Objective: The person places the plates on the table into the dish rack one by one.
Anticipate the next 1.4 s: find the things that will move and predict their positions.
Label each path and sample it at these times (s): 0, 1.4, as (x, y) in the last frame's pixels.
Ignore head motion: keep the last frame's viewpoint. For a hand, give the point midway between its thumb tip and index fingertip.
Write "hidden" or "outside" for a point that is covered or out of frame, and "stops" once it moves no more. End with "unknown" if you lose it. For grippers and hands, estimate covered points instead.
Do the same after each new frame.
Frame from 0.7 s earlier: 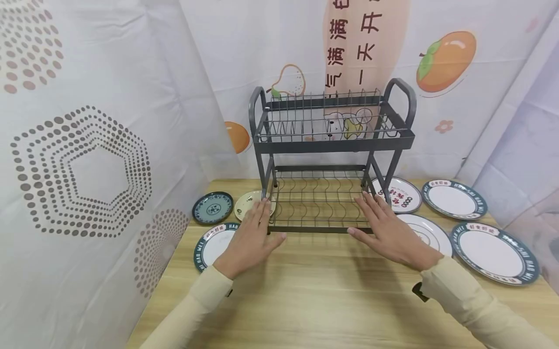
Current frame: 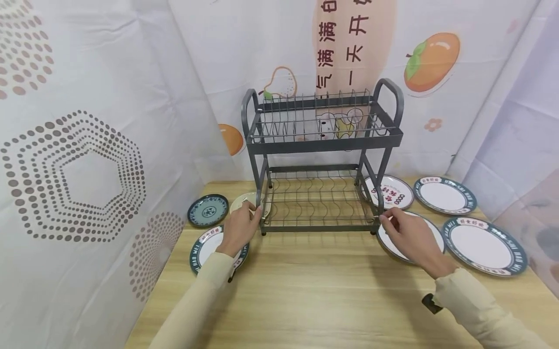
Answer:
left hand: (255, 210) (248, 154)
right hand: (383, 219) (421, 222)

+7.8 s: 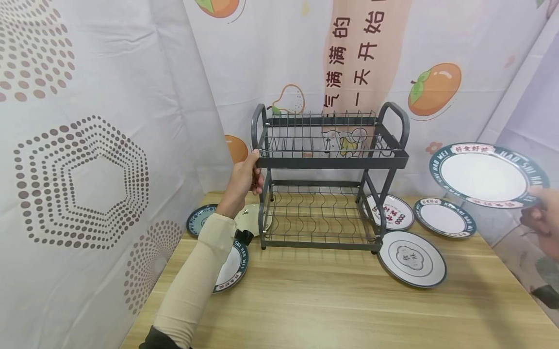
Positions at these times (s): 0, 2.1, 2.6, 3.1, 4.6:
large white plate with teal lettered rim: (487, 175) hidden hidden hidden (410, 102)

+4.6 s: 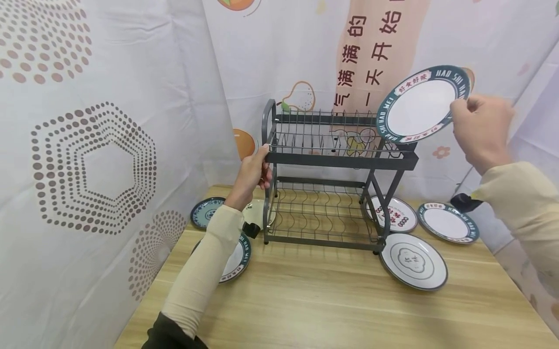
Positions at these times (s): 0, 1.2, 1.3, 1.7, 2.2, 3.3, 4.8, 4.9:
large white plate with teal lettered rim: (423, 105) (398, 110) (399, 111) stops
right hand: (469, 114) (425, 112) (427, 113) (422, 115) (439, 141) (473, 197) (472, 255) (468, 258)

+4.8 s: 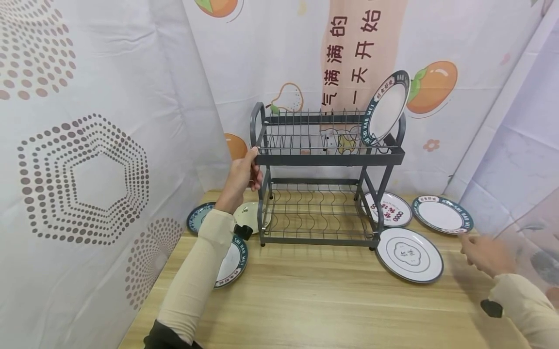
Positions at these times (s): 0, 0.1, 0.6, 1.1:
right hand: (466, 245) (462, 248) (451, 258) (443, 266)

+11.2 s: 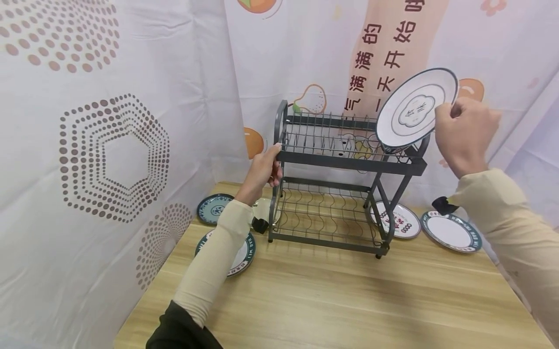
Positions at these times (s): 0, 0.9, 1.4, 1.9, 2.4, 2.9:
white plate with thin dark rim and center emblem: (417, 109) (395, 116) stops
right hand: (453, 112) (421, 114) (421, 120) (424, 129) (452, 144) (473, 167)

